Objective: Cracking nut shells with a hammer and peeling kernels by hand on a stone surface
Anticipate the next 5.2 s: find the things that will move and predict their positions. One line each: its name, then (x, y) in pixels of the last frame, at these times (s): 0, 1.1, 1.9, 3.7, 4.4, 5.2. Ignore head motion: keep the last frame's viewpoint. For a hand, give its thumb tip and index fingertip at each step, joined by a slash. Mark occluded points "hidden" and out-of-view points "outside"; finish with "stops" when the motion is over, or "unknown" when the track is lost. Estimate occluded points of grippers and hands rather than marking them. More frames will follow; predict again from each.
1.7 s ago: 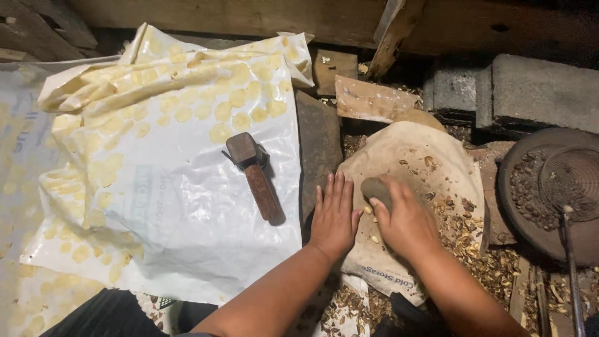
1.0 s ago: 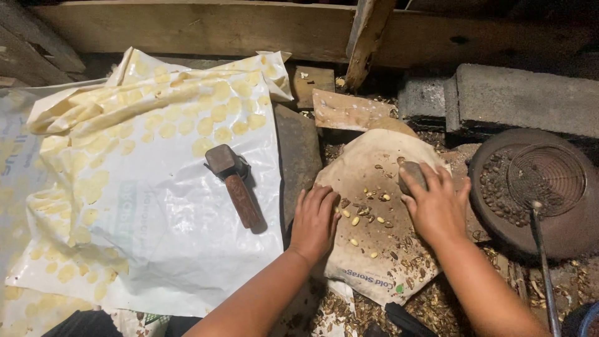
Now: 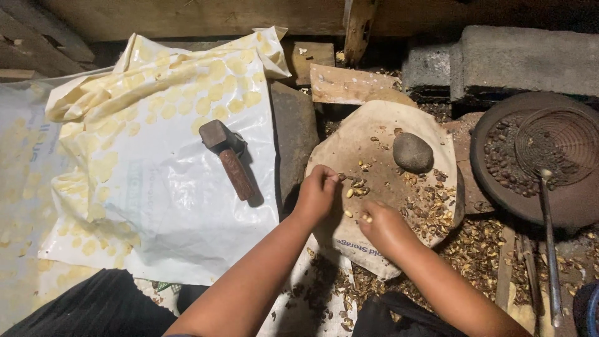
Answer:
square-headed hammer with wooden handle: (227, 157) (227, 157) (272, 132) (249, 123) (279, 175) (242, 87)
handful of pale yellow peeled kernels: (351, 195) (316, 102) hidden hidden hidden (169, 160)
left hand: (336, 180)/(336, 180) (318, 78)/(338, 77) (248, 126)/(246, 124) (203, 158)/(204, 141) (207, 145)/(204, 143) (239, 132)/(239, 129)
right hand: (359, 223)/(360, 217) (401, 167)/(392, 156) (279, 146)/(295, 143) (303, 181)/(316, 186) (281, 188)/(295, 184) (244, 105)/(257, 98)

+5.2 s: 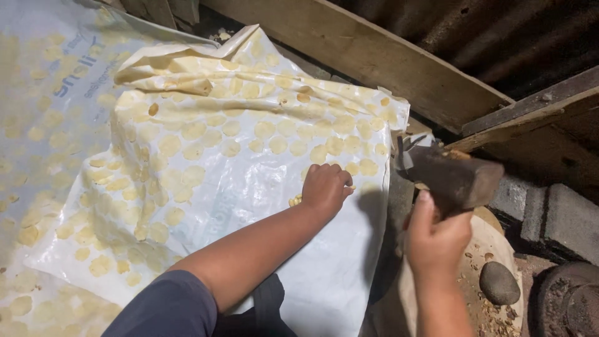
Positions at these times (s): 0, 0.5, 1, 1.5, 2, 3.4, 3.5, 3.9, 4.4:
square-headed hammer with wooden handle: (447, 192) (385, 183) (440, 195) (375, 189) (370, 185) (330, 197) (338, 195) (332, 191) (386, 202)
left hand: (348, 188)/(347, 183) (316, 187)/(319, 183) (342, 192)/(353, 170) (301, 196)/(302, 185) (321, 195)/(329, 178) (277, 192)/(281, 179) (280, 190)/(280, 178) (260, 204)/(271, 192) (299, 202)/(309, 186)
right hand: (418, 196)/(428, 192) (371, 194)/(391, 193) (407, 200)/(417, 192) (362, 199)/(377, 209) (361, 198)/(375, 210) (326, 217)/(340, 220) (331, 208)/(349, 212) (329, 211)/(345, 215) (365, 210)/(377, 198)

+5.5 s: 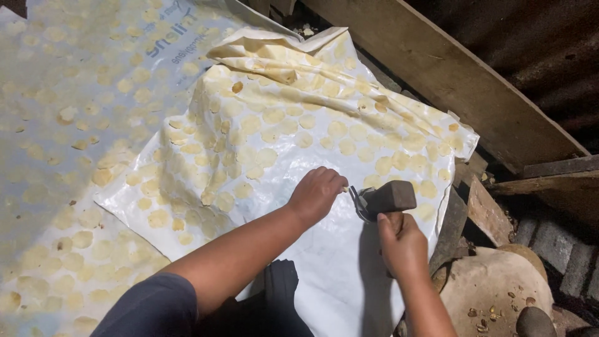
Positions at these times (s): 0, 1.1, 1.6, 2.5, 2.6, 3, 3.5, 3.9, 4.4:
square-headed hammer with wooden handle: (389, 206) (368, 193) (366, 193) (427, 225) stops
left hand: (340, 190)/(343, 187) (317, 172)/(323, 166) (316, 173)/(324, 166) (310, 172)/(316, 166) (313, 169)/(321, 158) (448, 308)/(491, 299) outside outside/(492, 321) outside/(490, 322)
right hand: (384, 221)/(388, 235) (362, 206)/(375, 211) (364, 204)/(378, 207) outside outside outside outside outside outside

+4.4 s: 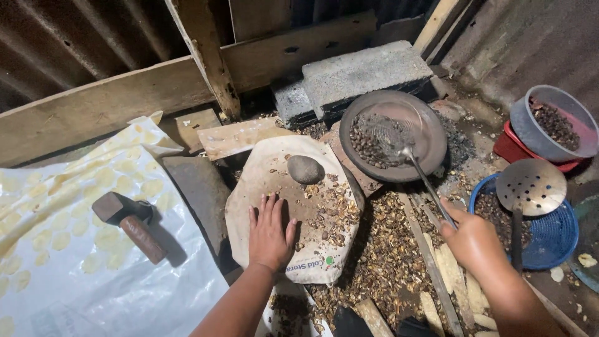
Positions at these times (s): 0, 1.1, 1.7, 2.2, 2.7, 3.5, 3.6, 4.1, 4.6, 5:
round grey stone: (305, 169) (305, 169) (305, 169) (305, 169) (305, 169) (305, 169) (305, 169) (306, 170) (304, 225) (313, 219)
wire strainer with long metal handle: (408, 152) (336, 192) (395, 244) stops
perforated metal skimmer with wooden handle: (520, 210) (520, 210) (518, 207) (451, 130) (403, 169) (425, 131) (420, 127) (403, 139) stops
left hand: (294, 219)/(279, 199) (307, 227)/(267, 191) (301, 223)/(300, 212) (295, 230)/(292, 217) (295, 230)/(292, 219) (293, 225)/(286, 207) (291, 224)/(288, 217) (306, 227)/(299, 224) (283, 221)/(280, 217) (293, 224)/(287, 215)
right hand: (448, 226)/(445, 201) (435, 280)/(420, 252) (512, 288)/(521, 301) (490, 221)/(491, 187) (476, 211)/(457, 198) (463, 214)/(466, 189) (458, 216)/(463, 193) (306, 186)/(296, 165) (302, 232)/(300, 212) (312, 226)/(317, 209)

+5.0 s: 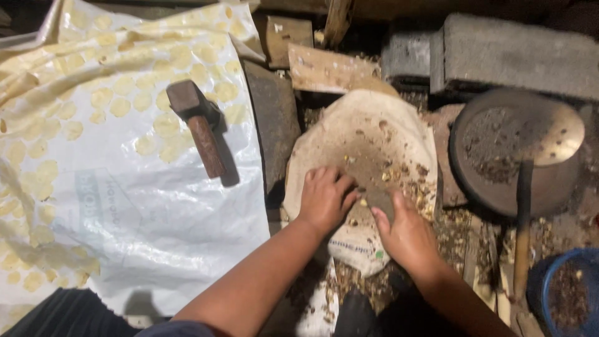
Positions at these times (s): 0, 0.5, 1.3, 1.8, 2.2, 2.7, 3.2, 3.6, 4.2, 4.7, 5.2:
round grey stone: (381, 202) (379, 192) (368, 178) (366, 187) (363, 186) (361, 195) (359, 178) (361, 182) (358, 173) (365, 176) (359, 172)
left hand: (356, 196)/(353, 185) (348, 193)/(348, 183) (340, 187)/(340, 178) (343, 189)/(341, 184) (334, 195)/(335, 178) (345, 187)/(339, 182) (329, 186)/(332, 174) (342, 189)/(335, 178) (329, 190)/(329, 183) (341, 185)/(337, 173) (327, 180)/(328, 171)
right hand: (378, 210)/(390, 194) (376, 194)/(390, 178) (365, 185)/(377, 165) (359, 198)/(370, 177) (354, 197)/(363, 176) (359, 201)/(366, 178) (356, 187)/(367, 168) (358, 195)/(367, 173) (355, 184)/(365, 165) (361, 190)/(372, 167) (357, 178)/(368, 160)

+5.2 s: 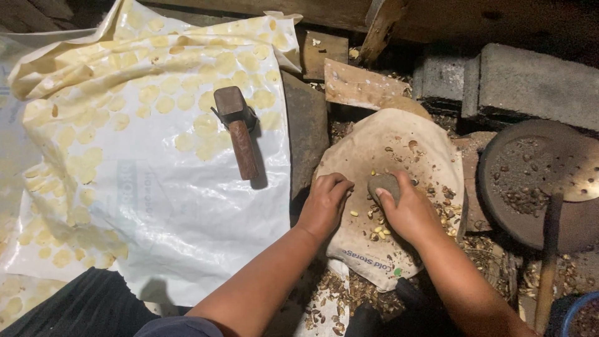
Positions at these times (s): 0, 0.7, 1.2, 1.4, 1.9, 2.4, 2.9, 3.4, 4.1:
round grey stone: (384, 187) (375, 199) (379, 185) (375, 187) (362, 191) (380, 190) (372, 183) (352, 186) (364, 186)
left hand: (351, 192)/(353, 183) (356, 192)/(354, 187) (347, 191)/(352, 180) (349, 189)/(349, 183) (344, 200)/(344, 185) (356, 193)/(352, 189) (340, 193)/(346, 183) (342, 203)/(331, 181) (343, 190)/(340, 170)
right hand: (380, 193)/(392, 176) (371, 209)/(385, 190) (371, 194)/(383, 175) (368, 196)/(380, 178) (361, 199)/(368, 176) (375, 199)/(384, 180) (368, 190)/(380, 174) (354, 195)/(360, 172) (361, 195)/(369, 174)

